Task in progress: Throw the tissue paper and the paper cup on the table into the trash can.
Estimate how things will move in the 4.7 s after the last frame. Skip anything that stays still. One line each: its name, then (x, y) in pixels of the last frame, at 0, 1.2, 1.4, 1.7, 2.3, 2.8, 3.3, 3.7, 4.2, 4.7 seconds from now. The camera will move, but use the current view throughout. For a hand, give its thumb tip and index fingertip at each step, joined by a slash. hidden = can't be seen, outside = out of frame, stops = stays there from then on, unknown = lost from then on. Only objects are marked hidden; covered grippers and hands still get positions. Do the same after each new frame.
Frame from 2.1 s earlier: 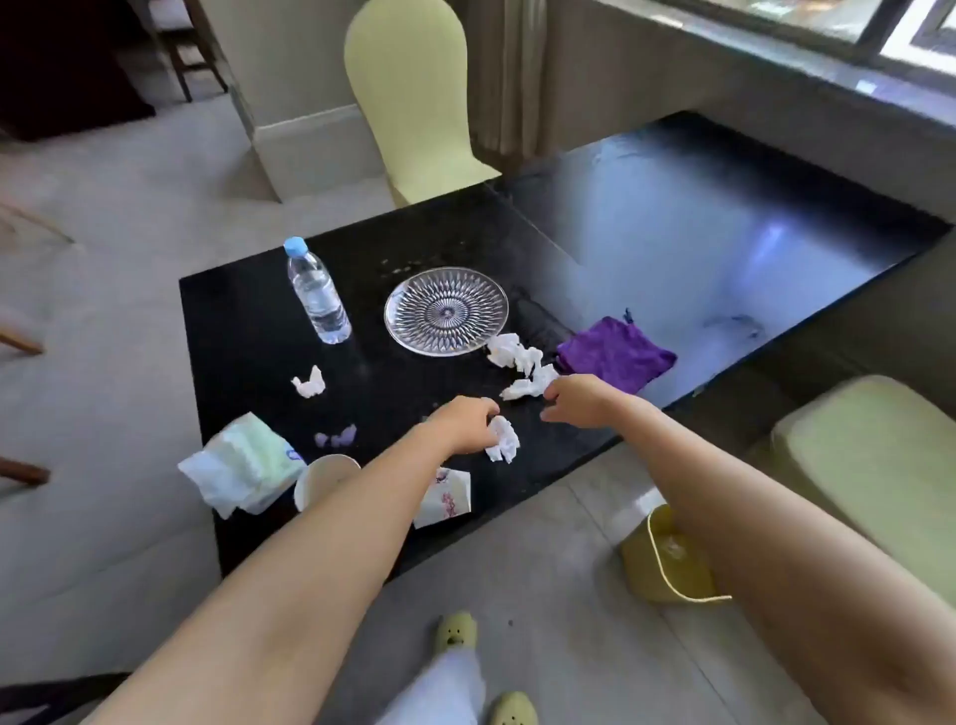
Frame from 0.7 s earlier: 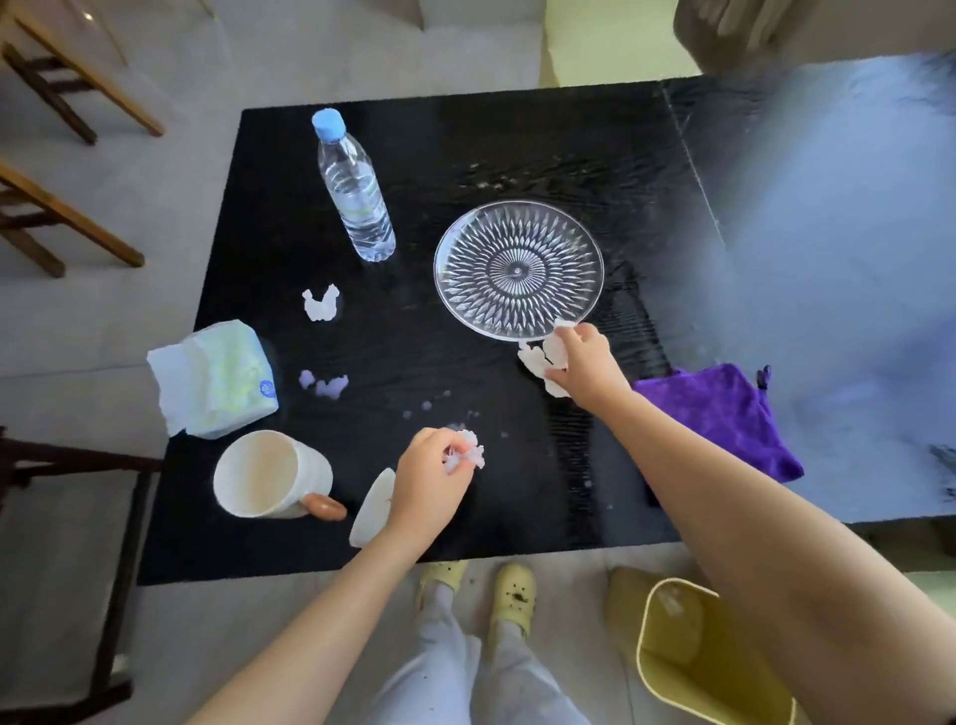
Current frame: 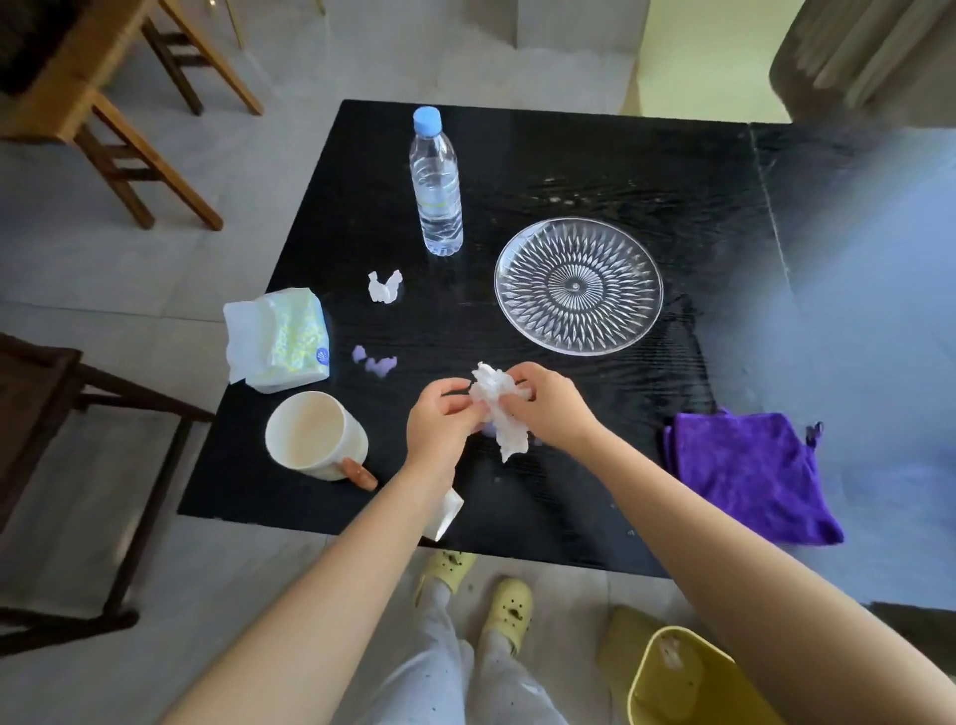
crumpled white tissue: (500, 407) (443, 308) (415, 275) (387, 294) (464, 262) (734, 314) (953, 641) (826, 697) (704, 672) (676, 678)
white paper cup with red print: (445, 513) (416, 419) (345, 330) (307, 291) (394, 260) (687, 331) outside (833, 719) (695, 674) (664, 663)
left hand: (487, 402)/(475, 385) (409, 391)/(403, 404) (338, 311)/(334, 324) (289, 273)/(298, 287) (384, 242)/(392, 244) (698, 288)/(700, 285) (917, 611)/(920, 592) (868, 618)/(902, 569) (848, 608)/(897, 571) (850, 615)/(901, 570)
right hand: (499, 394)/(500, 384) (421, 290)/(428, 276) (399, 258)/(403, 243) (386, 290)/(381, 269) (435, 248)/(443, 253) (691, 327)/(703, 298) outside (830, 721)/(849, 715) (700, 673)/(727, 688) (671, 670)/(702, 691)

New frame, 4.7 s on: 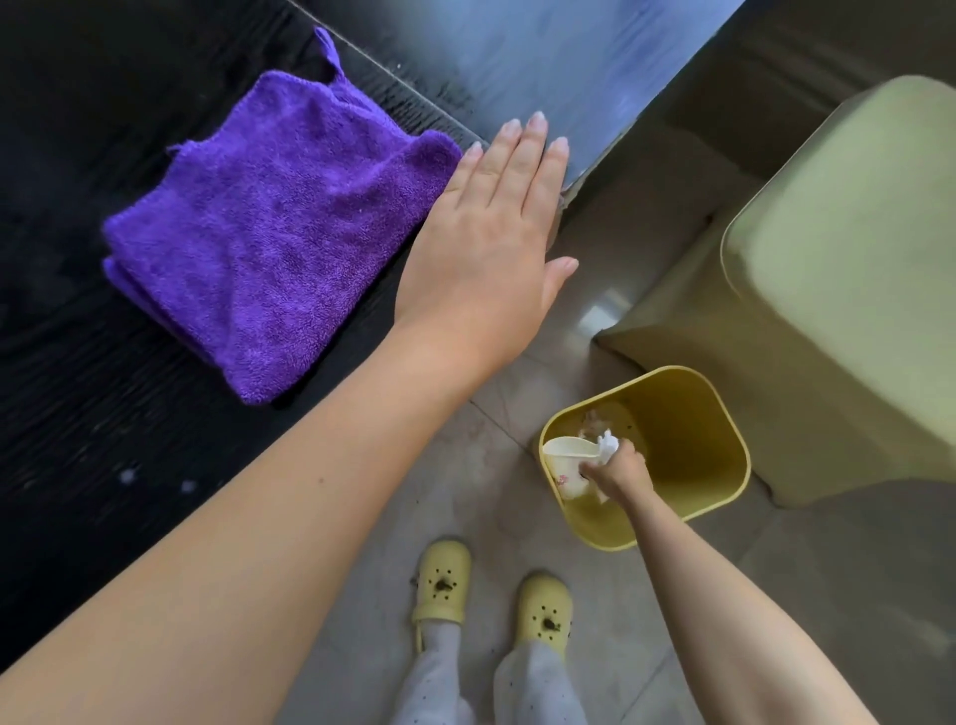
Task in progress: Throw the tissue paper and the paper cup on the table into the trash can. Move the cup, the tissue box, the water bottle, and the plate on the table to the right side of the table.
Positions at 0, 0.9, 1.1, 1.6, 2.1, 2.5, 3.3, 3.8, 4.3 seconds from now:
left hand: (574, 243)/(556, 116) (535, 307)/(515, 191) (323, 338)/(332, 251) unknown
right hand: (579, 463)/(618, 444) (653, 375)/(652, 320) (531, 327)/(560, 276) unknown

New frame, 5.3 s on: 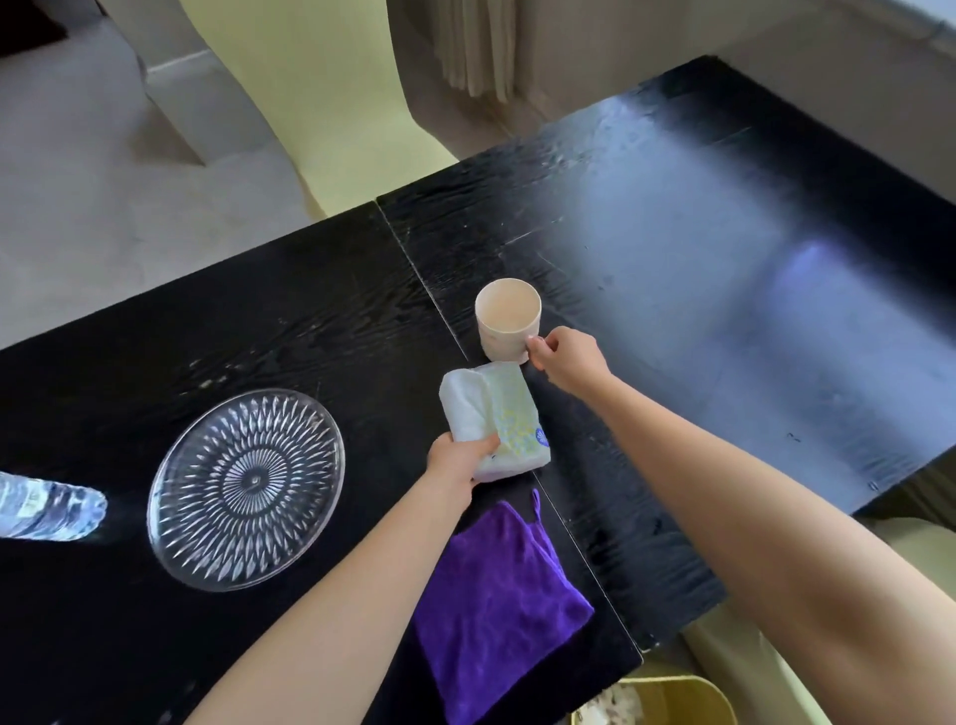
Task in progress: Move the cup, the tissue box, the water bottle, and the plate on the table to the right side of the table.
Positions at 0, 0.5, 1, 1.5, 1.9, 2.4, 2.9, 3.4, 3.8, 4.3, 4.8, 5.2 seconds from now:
green and white tissue pack: (497, 420) (525, 416) (513, 425) stops
water bottle with blue cap: (42, 508) (42, 508) (42, 508) (42, 508) (42, 508) (1, 494) (37, 498) (194, 394) (390, 335) (578, 391) (631, 419) (626, 385)
clear patterned glass plate: (248, 486) (248, 486) (248, 486) (248, 486) (248, 486) (275, 475) (251, 475) (385, 390) (591, 370) (724, 422) (696, 373) (676, 337)
left hand: (502, 441)/(486, 435) (523, 431)/(498, 440) (463, 425)/(444, 424) (269, 500)/(273, 508) (96, 559)/(110, 566) (31, 508)/outside (62, 501)/outside (218, 413)/(154, 383) (427, 364)/(362, 319) (616, 428)/(557, 362) (663, 451)/(618, 398) (656, 418)/(610, 367)
right hand: (533, 336)/(544, 361) (542, 338)/(549, 357) (541, 394)/(563, 387) (361, 461)/(407, 445) (279, 472)/(307, 454) (313, 450)/(350, 416) (317, 433)/(304, 442) (479, 380)/(466, 386) (703, 396)/(707, 398) (786, 500)/(779, 487) (736, 444)/(736, 436) (721, 416)/(715, 405)

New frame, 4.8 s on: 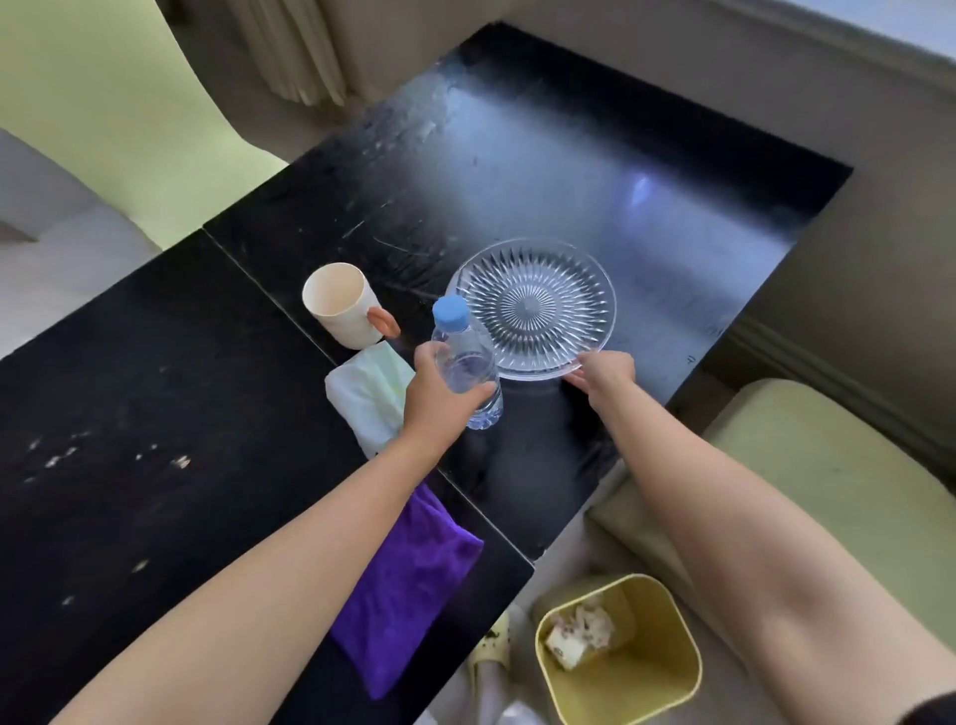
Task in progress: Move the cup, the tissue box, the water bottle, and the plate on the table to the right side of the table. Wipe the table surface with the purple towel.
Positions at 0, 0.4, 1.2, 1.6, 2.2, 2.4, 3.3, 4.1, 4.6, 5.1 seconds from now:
water bottle with blue cap: (468, 363) (462, 335) (475, 331) stops
clear patterned glass plate: (532, 308) (509, 281) (492, 277) stops
purple towel: (406, 583) (406, 583) (399, 574) (349, 591) outside outside outside hidden outside outside
left hand: (495, 382)/(448, 348) (488, 356)/(441, 322) (388, 544)/(369, 515) (302, 595)/(303, 581) outside outside outside unknown
right hand: (575, 359)/(573, 352) (556, 339)/(554, 332) (427, 545)/(446, 516) (351, 545)/(351, 538) outside/(69, 721) outside outside unknown

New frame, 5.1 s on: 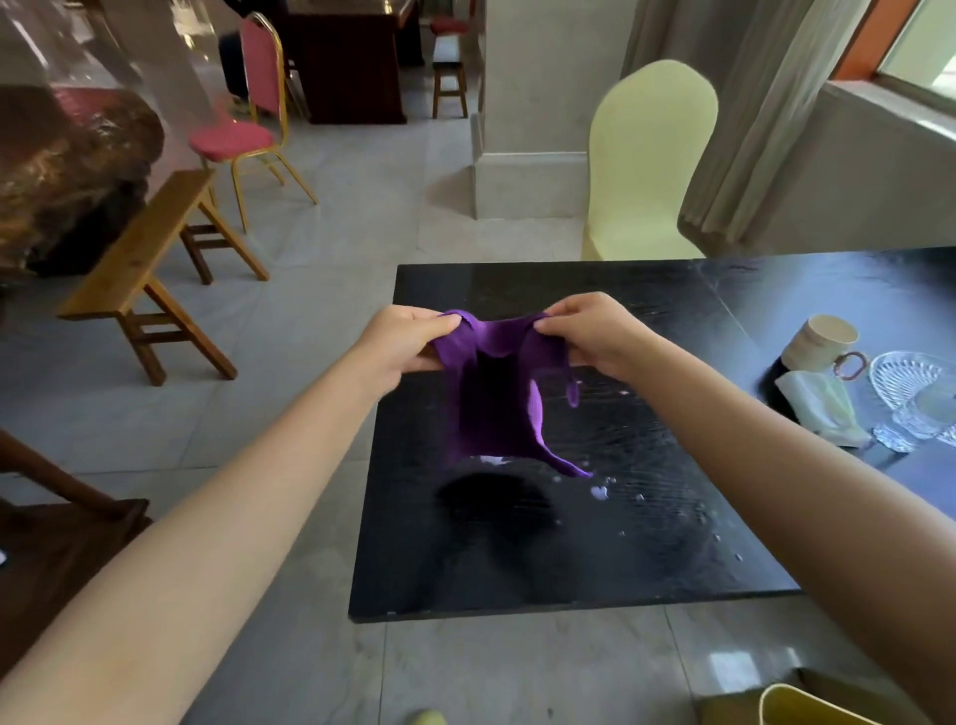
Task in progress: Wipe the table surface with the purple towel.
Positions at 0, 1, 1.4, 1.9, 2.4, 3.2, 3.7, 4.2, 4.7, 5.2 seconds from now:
purple towel: (500, 389) (491, 418) (456, 377) (465, 390) (483, 341) (487, 463) (482, 462) (449, 363) (506, 411) (638, 463)
left hand: (456, 323)/(461, 326) (463, 317)/(486, 319) (455, 302)/(481, 307) (442, 308)/(466, 312) (424, 289)/(441, 281) (438, 440)/(434, 422) (423, 464)/(408, 441) (422, 463)/(407, 442) (500, 486)/(482, 456) (533, 495)/(519, 464)
right hand: (535, 329)/(538, 326) (523, 372)/(541, 374) (480, 355)/(477, 326) (525, 362)/(559, 356) (531, 289)/(538, 277) (494, 459)/(498, 415) (463, 491)/(459, 459) (431, 372)/(429, 357) (505, 429)/(493, 408) (642, 488)/(629, 460)

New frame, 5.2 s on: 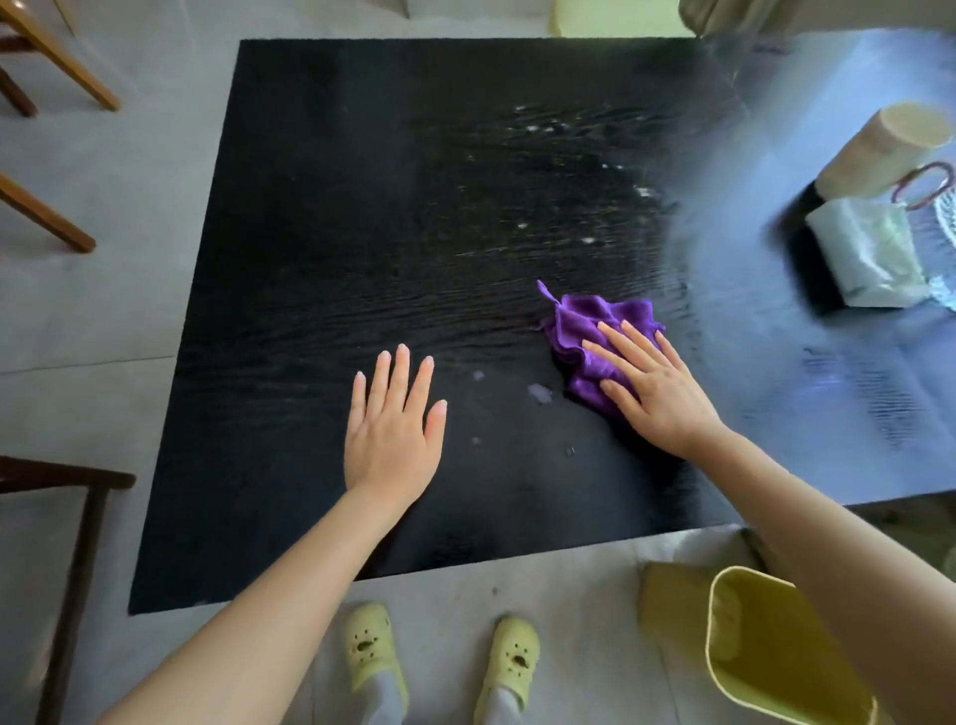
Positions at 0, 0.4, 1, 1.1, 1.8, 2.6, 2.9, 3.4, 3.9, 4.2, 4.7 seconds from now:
purple towel: (602, 345) (565, 423) (477, 251) (473, 221) (510, 208) (735, 431) (710, 419) (705, 251) (710, 192) (732, 272) (752, 361)
left hand: (438, 402)/(421, 354) (425, 388)/(413, 344) (385, 289)/(368, 252) (385, 290)/(368, 252) (497, 334)/(470, 291) (610, 433)/(592, 379) (610, 431)/(595, 377) (653, 337)/(632, 289) (656, 331)/(633, 287) (654, 334)/(630, 292) (736, 315)/(694, 286)
right hand: (605, 381)/(589, 340) (520, 463)/(532, 418) (439, 272)/(449, 240) (437, 239)/(447, 211) (517, 231)/(503, 213) (694, 467)/(695, 426) (671, 441)/(673, 397) (686, 260)/(685, 235) (692, 204)/(688, 184) (715, 298)/(706, 271) (804, 354)/(821, 321)

